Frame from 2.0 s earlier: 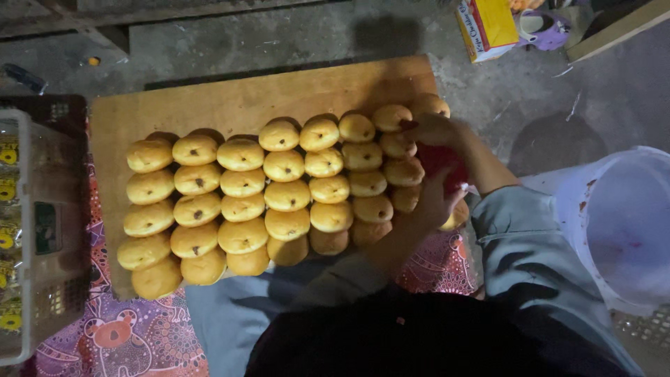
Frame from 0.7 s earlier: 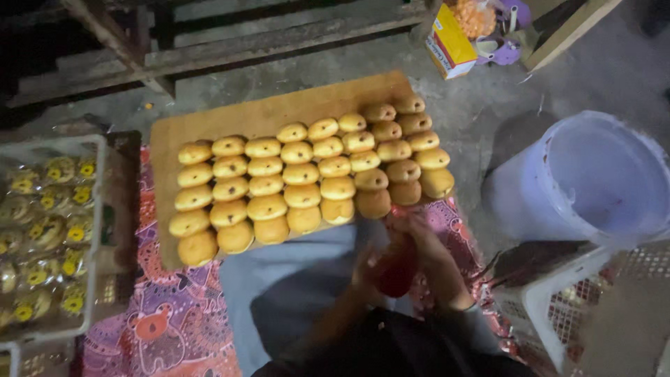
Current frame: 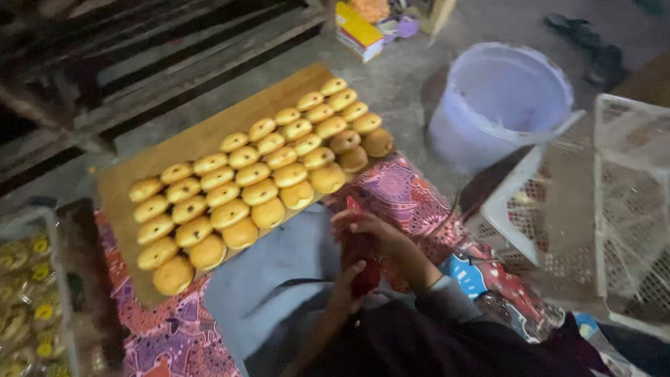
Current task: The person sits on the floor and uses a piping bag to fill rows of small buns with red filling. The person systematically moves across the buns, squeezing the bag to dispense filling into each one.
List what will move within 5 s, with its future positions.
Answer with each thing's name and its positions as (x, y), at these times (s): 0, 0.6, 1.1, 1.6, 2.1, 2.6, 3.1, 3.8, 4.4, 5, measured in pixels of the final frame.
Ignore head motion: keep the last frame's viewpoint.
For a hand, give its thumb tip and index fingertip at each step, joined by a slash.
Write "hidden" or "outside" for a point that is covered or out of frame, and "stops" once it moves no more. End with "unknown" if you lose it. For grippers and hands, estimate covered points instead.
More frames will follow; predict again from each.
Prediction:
piping bag of red filling: (359, 251) (353, 263) (335, 248) (327, 242) (320, 242) (322, 239) (333, 242) (335, 215) (335, 205) (330, 207)
left hand: (361, 264)/(366, 254) (355, 262)/(359, 255) (329, 255)/(347, 244) (318, 256)/(346, 245) (310, 256)/(340, 250) (317, 257)/(331, 241) (340, 258)/(334, 234) (340, 230)/(342, 219) (348, 223)/(340, 208) (337, 215)/(336, 206)
right hand: (352, 227)/(336, 221) (327, 240)/(322, 229) (308, 233)/(302, 229) (303, 217)/(304, 218) (300, 206)/(308, 211) (313, 204)/(314, 212) (318, 215)/(320, 223) (307, 200)/(310, 198) (304, 189)/(313, 184) (301, 182)/(311, 183)

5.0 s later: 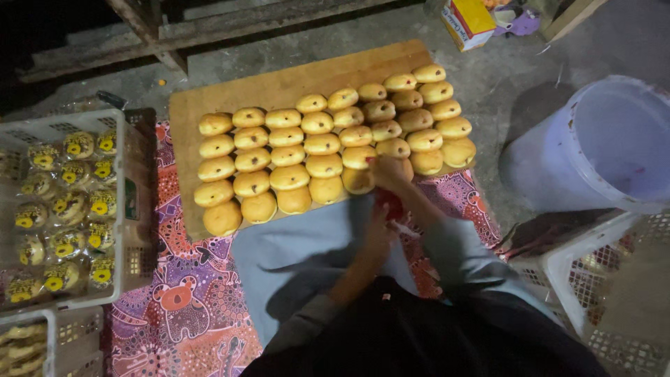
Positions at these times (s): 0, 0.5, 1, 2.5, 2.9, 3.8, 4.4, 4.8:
piping bag of red filling: (387, 199) (392, 190) (395, 181) (386, 179) (391, 174) (386, 154) (391, 147) (401, 144)
left hand: (394, 211)/(394, 201) (393, 212)/(391, 200) (403, 199)/(403, 195) (388, 186)/(386, 171) (398, 192)/(391, 174) (396, 160)/(400, 150) (401, 170)/(398, 157) (400, 158)/(396, 151)
right hand: (366, 165)/(374, 167) (376, 171)/(377, 160) (369, 154)/(371, 145) (382, 137)/(376, 146) (374, 151)/(370, 139) (354, 134)/(371, 130) (366, 117)/(366, 121) (399, 132)/(397, 114)

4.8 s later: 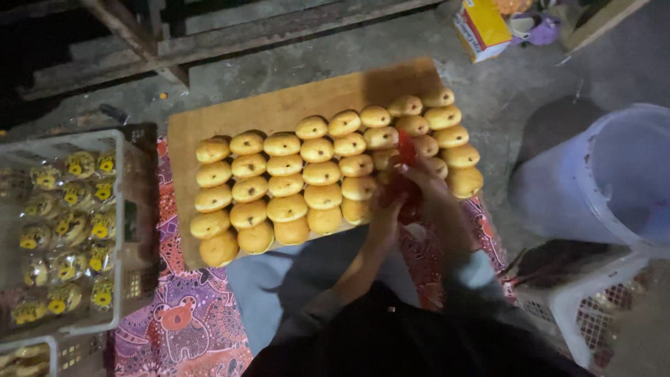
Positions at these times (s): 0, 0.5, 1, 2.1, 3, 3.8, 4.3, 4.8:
piping bag of red filling: (404, 180) (406, 177) (385, 154) (376, 146) (341, 266) (311, 285) (302, 291) (303, 286)
left hand: (402, 194)/(398, 185) (425, 223)/(409, 198) (383, 221)/(377, 208) (286, 217)/(291, 206) (343, 283)/(339, 261) (310, 302)/(316, 290) (292, 305)/(301, 286) (294, 303)/(305, 285)
right hand: (401, 170)/(401, 149) (389, 163)/(388, 144) (359, 135)/(353, 132) (348, 125)/(356, 121) (355, 254)/(326, 226) (296, 268)/(297, 261) (287, 252)/(289, 260) (295, 244)/(299, 250)

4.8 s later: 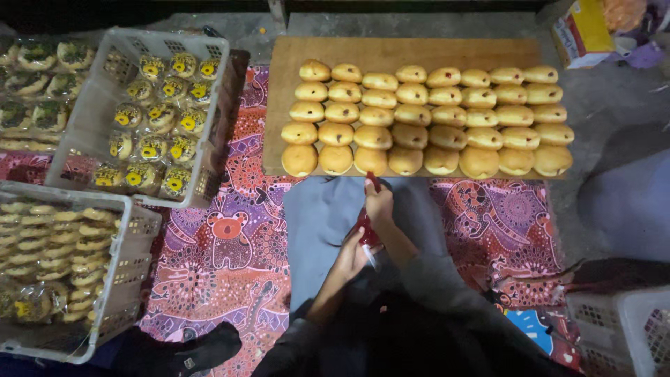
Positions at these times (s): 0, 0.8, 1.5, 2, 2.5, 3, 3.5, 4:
piping bag of red filling: (367, 220) (399, 193) (403, 163) (402, 169) (427, 191) (440, 216) (441, 217) (435, 204)
left hand: (361, 228)/(371, 218) (351, 221)/(359, 210) (330, 210)/(347, 201) (332, 206)/(348, 199) (376, 189)/(354, 174) (381, 171)/(355, 160) (384, 159)/(359, 151) (386, 161)/(364, 146)
right hand: (369, 181)/(368, 189) (387, 169)/(390, 167) (376, 144)/(381, 142) (378, 140)/(388, 151) (431, 166)/(426, 167) (446, 202)/(443, 190) (444, 203)/(442, 194) (431, 193)/(430, 179)

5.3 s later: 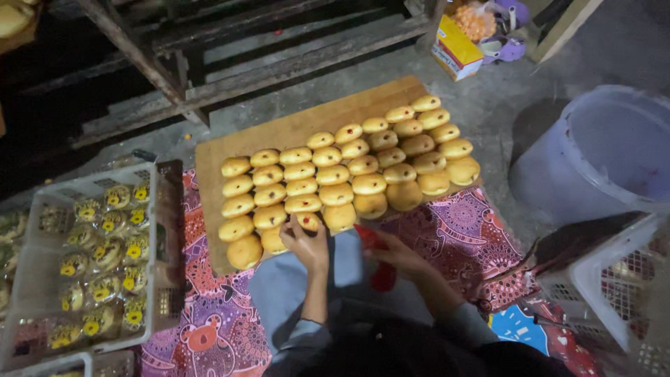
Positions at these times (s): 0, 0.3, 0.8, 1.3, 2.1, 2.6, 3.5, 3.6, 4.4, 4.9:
piping bag of red filling: (379, 262) (377, 272) (367, 268) (364, 268) (382, 258) (353, 248) (339, 204) (342, 199) (337, 202) (339, 206)
left hand: (320, 224)/(292, 213) (319, 228)/(285, 217) (312, 233)/(282, 224) (300, 237)/(280, 222) (317, 245)/(297, 246) (370, 270)/(364, 248) (345, 253)/(355, 242) (335, 272)/(339, 256) (304, 269)/(316, 262) (303, 270)/(315, 263)
right hand: (367, 256)/(361, 237) (367, 262)/(362, 250) (357, 259)/(354, 253) (354, 262)/(353, 259) (369, 245)/(366, 238) (339, 229)/(333, 217) (320, 200)/(314, 189) (316, 198)/(310, 191) (310, 198)/(308, 195) (312, 202)/(311, 199)

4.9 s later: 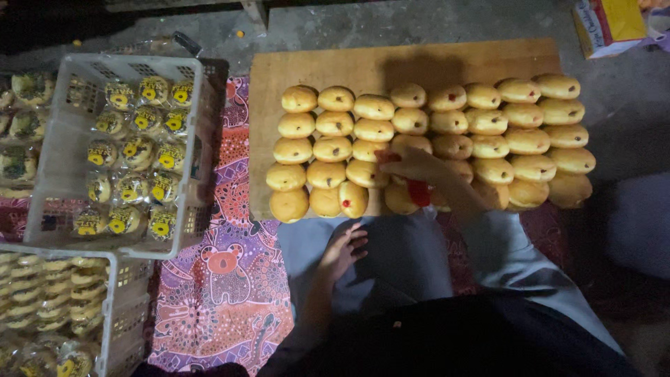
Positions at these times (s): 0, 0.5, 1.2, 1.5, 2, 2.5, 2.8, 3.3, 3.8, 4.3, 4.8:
piping bag of red filling: (410, 182) (403, 185) (411, 207) (412, 226) (403, 222) (440, 182) (438, 160) (434, 154) (422, 158) (429, 157) (440, 133)
left hand: (346, 232)/(357, 225) (345, 231)/(357, 225) (383, 253)/(385, 235) (426, 256)/(423, 245) (409, 262)/(405, 258) (343, 223)/(356, 218) (340, 214)/(361, 214) stops
right hand: (381, 169)/(379, 163) (380, 163)/(387, 169) (402, 191)/(406, 202) (416, 228)/(402, 213) (391, 240)/(393, 211) (408, 179)/(407, 162) (402, 159)/(401, 136) (400, 151)/(414, 151) (387, 135)/(392, 142) (398, 140)/(399, 143) (403, 114)/(410, 123)

